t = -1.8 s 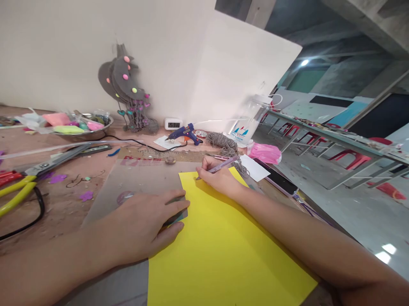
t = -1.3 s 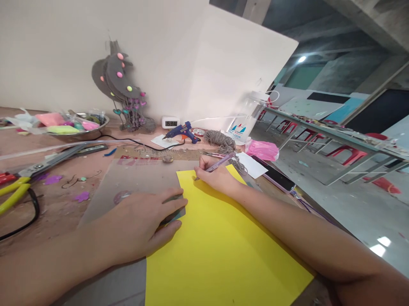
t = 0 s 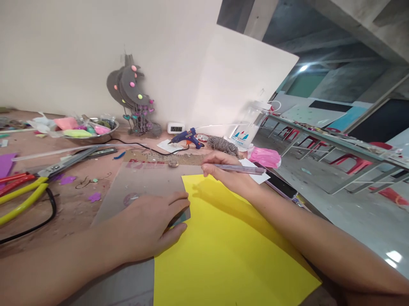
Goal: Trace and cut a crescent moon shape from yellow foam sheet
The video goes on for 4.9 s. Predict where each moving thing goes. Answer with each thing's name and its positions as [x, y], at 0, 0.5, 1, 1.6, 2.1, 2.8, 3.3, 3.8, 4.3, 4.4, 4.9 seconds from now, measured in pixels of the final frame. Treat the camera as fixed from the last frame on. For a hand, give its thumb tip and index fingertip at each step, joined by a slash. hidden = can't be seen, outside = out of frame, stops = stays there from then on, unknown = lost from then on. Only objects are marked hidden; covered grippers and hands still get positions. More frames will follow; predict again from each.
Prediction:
purple pen: [235, 168] [226, 168] [188, 160] [241, 171] [227, 186] [228, 186] [227, 190] [227, 187] [223, 191] stops
right hand: [201, 165]/[203, 168] [199, 161]/[199, 165] [174, 154]/[174, 154] [207, 170]/[211, 169] [199, 189]/[211, 191] [199, 191]/[211, 192] [198, 194]/[210, 196] [195, 188]/[209, 191] [192, 197]/[206, 198] [191, 198]/[205, 199] [188, 201]/[203, 200]

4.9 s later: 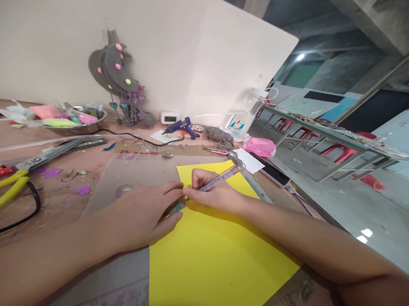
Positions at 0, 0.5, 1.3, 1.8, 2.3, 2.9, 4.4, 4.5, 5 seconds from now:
purple pen: [217, 180] [217, 180] [220, 179] [216, 181] [217, 180] [219, 179] [220, 155] [212, 151] [202, 153]
right hand: [183, 191]/[199, 189] [186, 189]/[201, 189] [188, 184]/[202, 186] [184, 191]/[199, 190] [185, 189]/[200, 189] [188, 187]/[203, 187] [191, 161]/[199, 160] [185, 157]/[194, 157] [179, 159]/[189, 160]

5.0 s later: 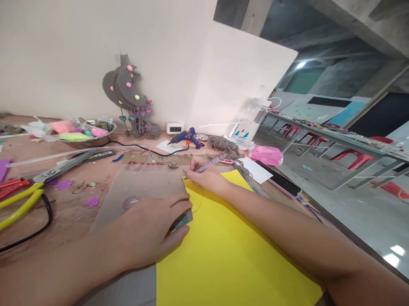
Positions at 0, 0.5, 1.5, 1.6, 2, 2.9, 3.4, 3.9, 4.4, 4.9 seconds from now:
purple pen: [208, 164] [209, 164] [211, 163] [213, 163] [213, 163] [215, 163] [219, 163] stops
right hand: [185, 170]/[195, 171] [187, 169]/[196, 170] [192, 167]/[200, 169] [195, 167]/[202, 168] [194, 167]/[202, 169] [200, 169]/[205, 168] [197, 164]/[205, 167] [200, 168]/[207, 169] stops

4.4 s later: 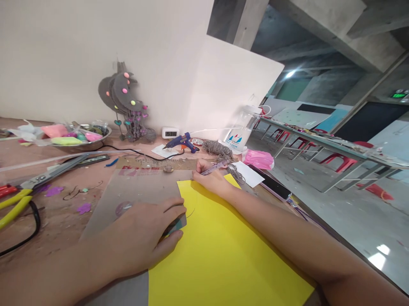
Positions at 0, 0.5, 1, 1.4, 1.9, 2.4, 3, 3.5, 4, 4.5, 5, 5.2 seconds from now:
purple pen: [212, 169] [213, 168] [258, 144] [224, 168] [214, 165] [180, 170] [196, 190] [200, 192] [199, 190] [206, 190] [201, 174] [215, 162]
right hand: [194, 173]/[201, 173] [195, 172]/[202, 173] [223, 136]/[228, 142] [199, 166]/[200, 165] [191, 158]/[186, 160] [171, 169]/[173, 165] [184, 181]/[181, 181] [189, 181]/[183, 182] [194, 178]/[188, 180] [197, 179]/[191, 181] [192, 168]/[192, 164] [190, 162]/[186, 170]

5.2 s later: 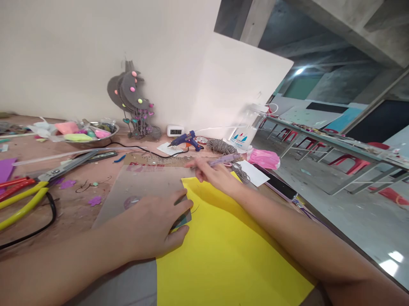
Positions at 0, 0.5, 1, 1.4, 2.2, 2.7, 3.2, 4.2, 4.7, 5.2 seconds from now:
purple pen: [220, 161] [205, 171] [204, 171] [205, 171] [212, 169] [213, 168] [213, 168] [217, 166] [213, 170] [213, 175]
right hand: [196, 160]/[191, 168] [185, 174]/[193, 175] [185, 174]/[193, 176] [186, 173]/[195, 175] [194, 170]/[201, 173] [195, 171]/[202, 173] [195, 170]/[203, 172] [198, 167]/[205, 169] [202, 163]/[195, 161] [199, 173]/[196, 172]

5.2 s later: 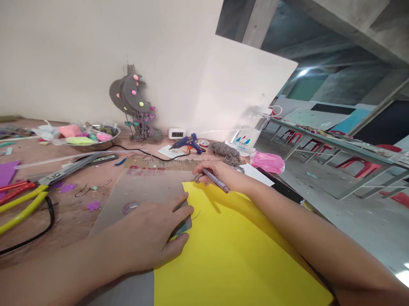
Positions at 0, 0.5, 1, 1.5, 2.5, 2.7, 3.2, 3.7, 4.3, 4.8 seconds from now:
purple pen: [215, 179] [218, 189] [206, 184] [200, 191] [224, 205] [223, 208] [218, 243] [223, 217] [216, 201] [225, 173]
yellow foam sheet: [228, 251] [228, 251] [228, 251] [228, 251] [228, 251] [228, 251] [228, 251] [228, 263] [228, 264] [234, 259]
left hand: [181, 229]/[192, 215] [181, 230]/[191, 213] [182, 231]/[190, 215] [183, 232]/[191, 217] [184, 231]/[190, 214] [184, 231]/[188, 212] [184, 232]/[185, 217] [184, 234]/[187, 213] [178, 224]/[189, 207] [225, 229]/[225, 219]
right hand: [200, 177]/[196, 176] [202, 187]/[200, 185] [188, 181]/[187, 182] [189, 181]/[185, 184] [202, 203]/[199, 204] [206, 204]/[202, 209] [199, 219]/[195, 225] [210, 205]/[205, 213] [203, 192]/[201, 198] [209, 167]/[211, 167]

